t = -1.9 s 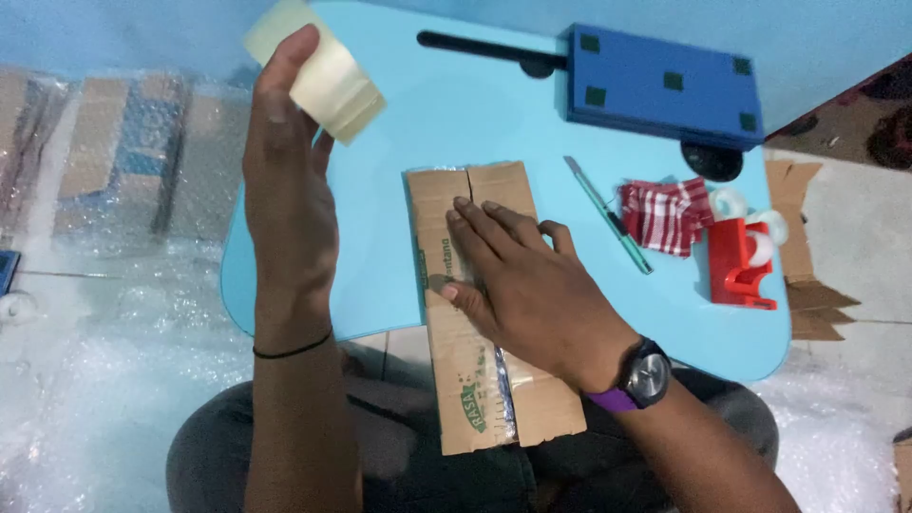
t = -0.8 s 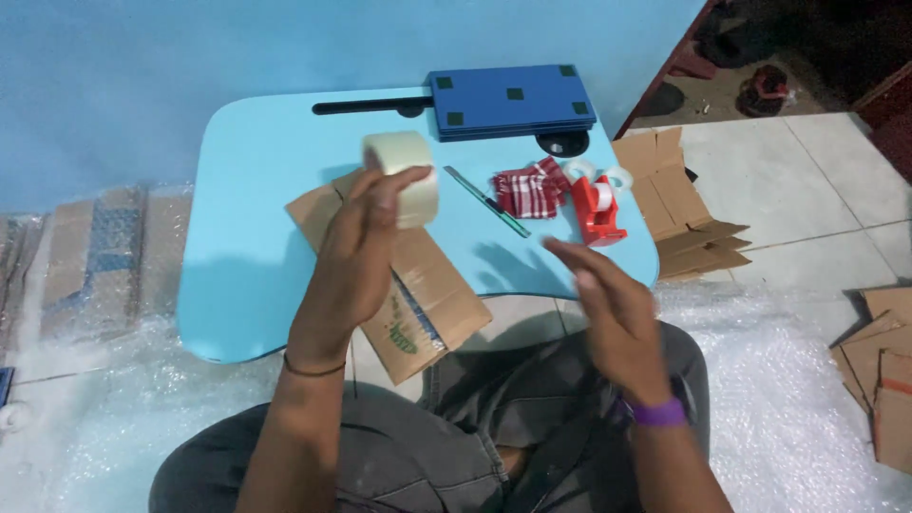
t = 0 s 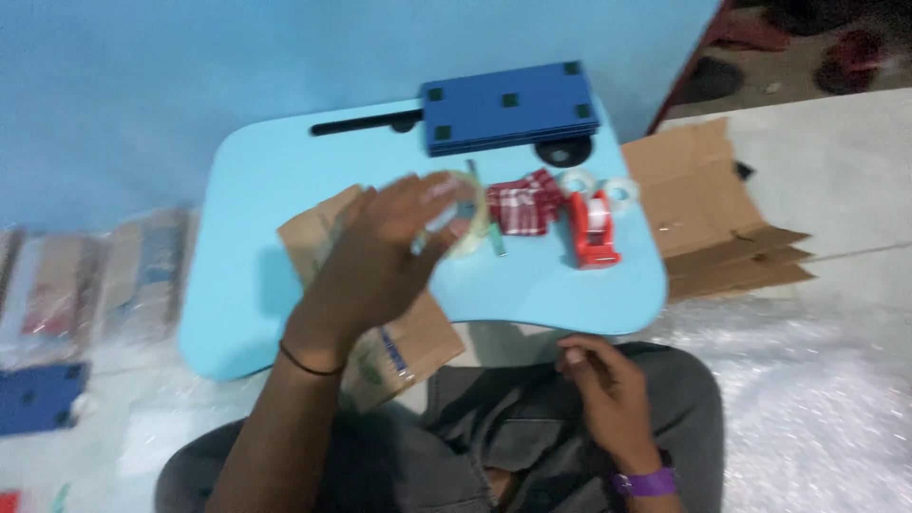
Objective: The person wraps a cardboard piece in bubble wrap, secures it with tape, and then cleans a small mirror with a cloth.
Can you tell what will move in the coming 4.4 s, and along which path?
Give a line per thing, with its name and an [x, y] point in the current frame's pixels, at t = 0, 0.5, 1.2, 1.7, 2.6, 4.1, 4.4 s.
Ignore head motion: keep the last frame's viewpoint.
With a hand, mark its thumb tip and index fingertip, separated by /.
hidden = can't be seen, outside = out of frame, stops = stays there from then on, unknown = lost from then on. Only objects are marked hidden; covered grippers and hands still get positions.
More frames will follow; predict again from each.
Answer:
flat taped cardboard package: [373, 306] [370, 298] [352, 305] [356, 317] [311, 282] [393, 344] [354, 337]
large clear packing tape roll: [453, 214] [441, 192] stops
left hand: [458, 227]/[469, 196] [358, 293]/[355, 241] [249, 278]/[265, 255] [262, 311]/[252, 262] [243, 335]/[219, 311] [329, 369]/[344, 362] [340, 381]/[347, 358]
right hand: [572, 358]/[559, 346] [564, 356]/[551, 343] [429, 365]/[376, 335] [456, 255]/[445, 251] [454, 233]/[436, 207] [436, 369]/[437, 300] [486, 331]/[442, 314]

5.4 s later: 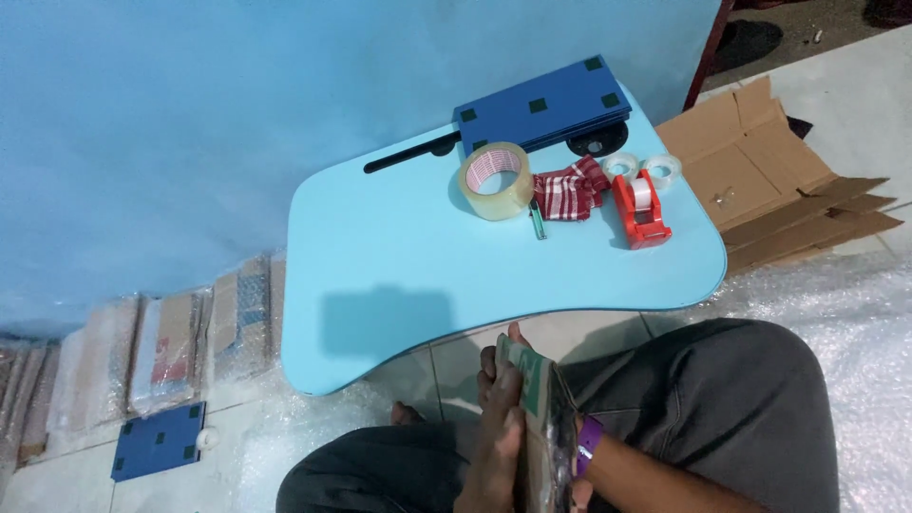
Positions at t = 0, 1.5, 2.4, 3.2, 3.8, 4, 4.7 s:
flat taped cardboard package: [542, 427] [412, 298] [382, 295] [389, 289] stops
large clear packing tape roll: [496, 181] [496, 181] [611, 149] [580, 163] [571, 161] [552, 164] [552, 164]
left hand: [590, 475]/[528, 404] [430, 336]/[390, 282] [412, 306]/[357, 282] [410, 322]/[369, 278] [411, 322]/[369, 277] [377, 321]/[372, 309] [506, 396]/[515, 377]
right hand: [525, 326]/[503, 373] [520, 229]/[504, 187] [671, 170]/[648, 156] [601, 195]/[588, 175] [586, 194]/[569, 160] [595, 269]/[585, 257] [524, 439]/[551, 450]

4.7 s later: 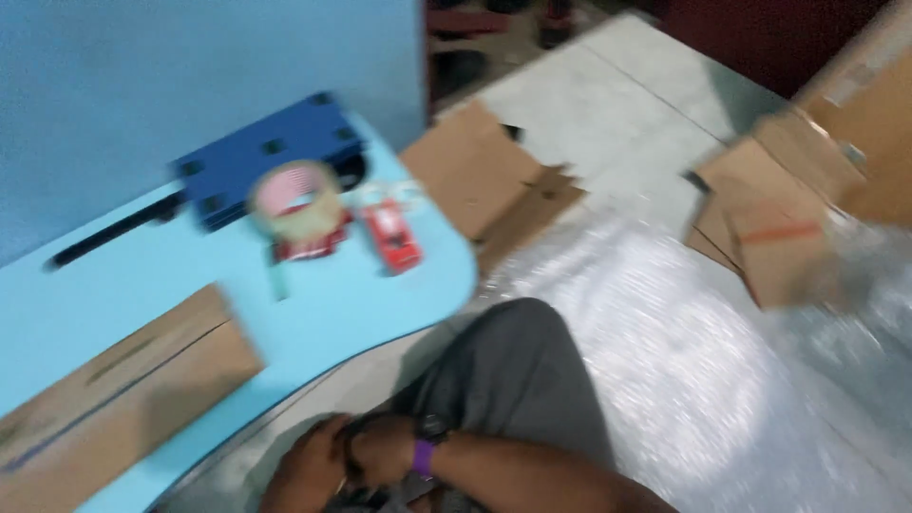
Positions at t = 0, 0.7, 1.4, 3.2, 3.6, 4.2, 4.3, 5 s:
bubble wrap sheet: [670, 342] [670, 342] [670, 342] hidden [553, 300] [82, 431] [78, 435] [62, 351]
left hand: [337, 448]/[345, 422] [704, 312]/[700, 280] [692, 375]/[689, 355] [640, 338]/[658, 313] [287, 388]/[316, 340] outside outside outside
right hand: [360, 485]/[390, 481] [815, 461]/[812, 455] [837, 503]/outside unknown

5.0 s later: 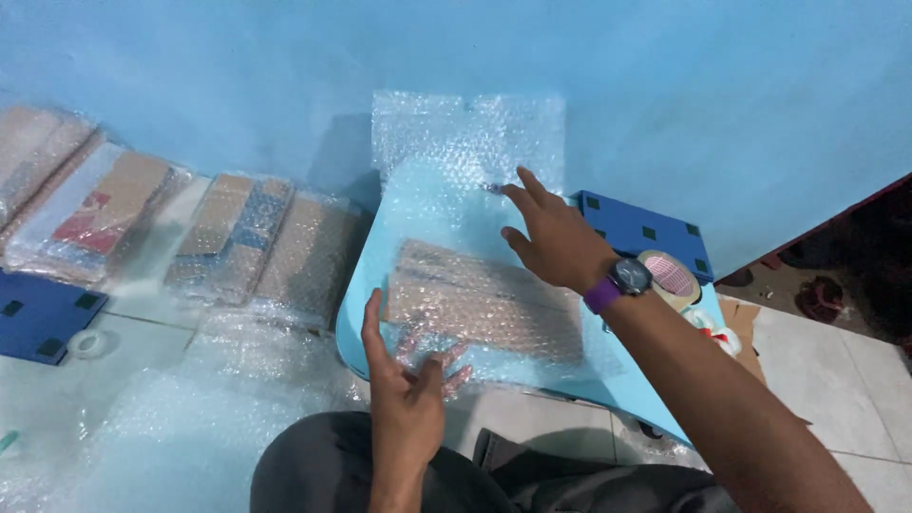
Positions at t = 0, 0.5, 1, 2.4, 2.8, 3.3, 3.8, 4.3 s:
flat taped cardboard package: [484, 301] [492, 299] [578, 357] [481, 330] [504, 341] [487, 347] [468, 322] [475, 323]
bubble wrap sheet: [470, 235] [481, 258] [491, 290] [503, 255] [512, 264] [509, 272] [497, 259] [506, 258]
left hand: [437, 369]/[380, 294] [430, 358]/[401, 300] [422, 356]/[393, 299] [396, 380]/[361, 349] [391, 378]/[362, 354] [392, 376]/[366, 350] [394, 374]/[370, 341] [418, 390]/[435, 335]
right hand: [511, 235]/[508, 189] [554, 407]/[587, 338] [679, 456]/[680, 413] [572, 397]/[573, 377] [596, 400]/[605, 395] [576, 418]/[578, 398] [566, 402]/[573, 357] [585, 390]/[582, 356]

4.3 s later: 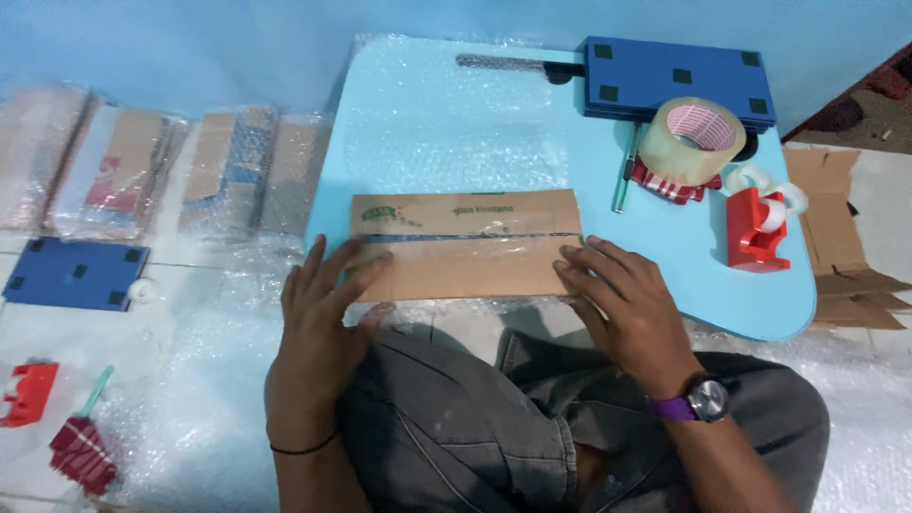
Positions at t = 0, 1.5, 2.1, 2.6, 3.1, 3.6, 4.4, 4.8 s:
flat taped cardboard package: [466, 245] [472, 247] [474, 225] [469, 231] [446, 237] [443, 208] [457, 212] [462, 216]
bubble wrap sheet: [459, 164] [486, 167] [473, 149] [440, 144] [440, 144] [440, 144] [444, 138] [456, 141]
left hand: [384, 316]/[386, 259] [474, 141]/[469, 100] [455, 124]/[439, 75] [466, 236]/[465, 152] [429, 305]/[379, 213] [425, 314]/[347, 213] [400, 278]/[393, 268] [397, 259]/[388, 254]
right hand: [570, 301]/[558, 264] [432, 319]/[432, 229] [450, 291]/[438, 221] [510, 312]/[495, 238] [503, 298]/[494, 183] [491, 268]/[471, 154] [516, 309]/[500, 253] [530, 236]/[524, 232]

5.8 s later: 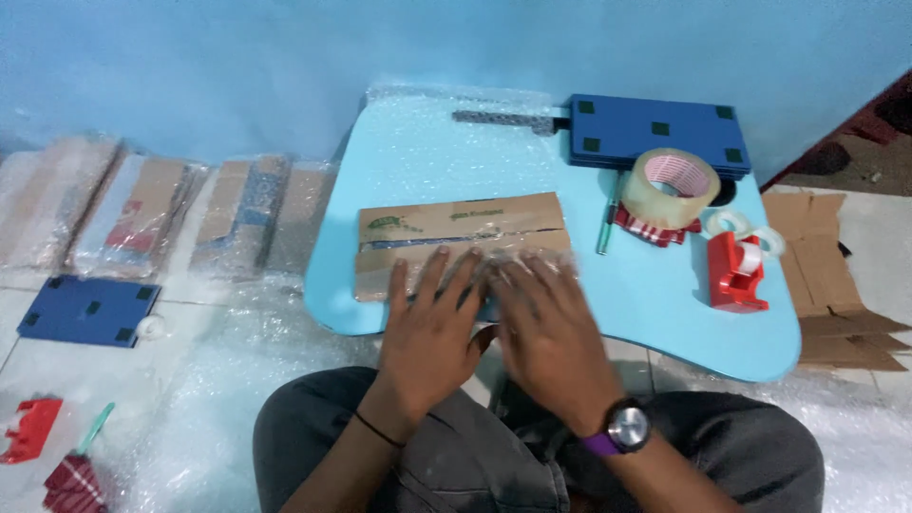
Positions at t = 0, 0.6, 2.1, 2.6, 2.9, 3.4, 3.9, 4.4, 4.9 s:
flat taped cardboard package: [463, 244] [469, 242] [480, 262] [461, 264] [460, 265] [470, 259] [479, 260] [460, 277] [460, 277]
bubble wrap sheet: [456, 174] [462, 173] [450, 177] [438, 182] [442, 182] [446, 175] [448, 165] [451, 180] [451, 180]
red tape dispenser: [735, 272] [735, 272] [735, 272] [735, 272] [735, 272] [735, 272] [735, 272] [732, 298] [738, 329]
left hand: [487, 331]/[485, 281] [412, 291]/[403, 243] [415, 244]/[419, 227] [399, 243]/[408, 226] [403, 244]/[410, 228] [484, 298]/[462, 238] [479, 293]/[464, 241] [604, 368]/[615, 294] [746, 375]/[755, 274]
right hand: [499, 313]/[490, 274] [482, 311]/[497, 258] [504, 304]/[522, 270] [505, 302]/[512, 273] [507, 301]/[509, 276] [525, 296]/[519, 264] [688, 300]/[701, 275] [727, 341]/[755, 316] [757, 347]/[748, 351]

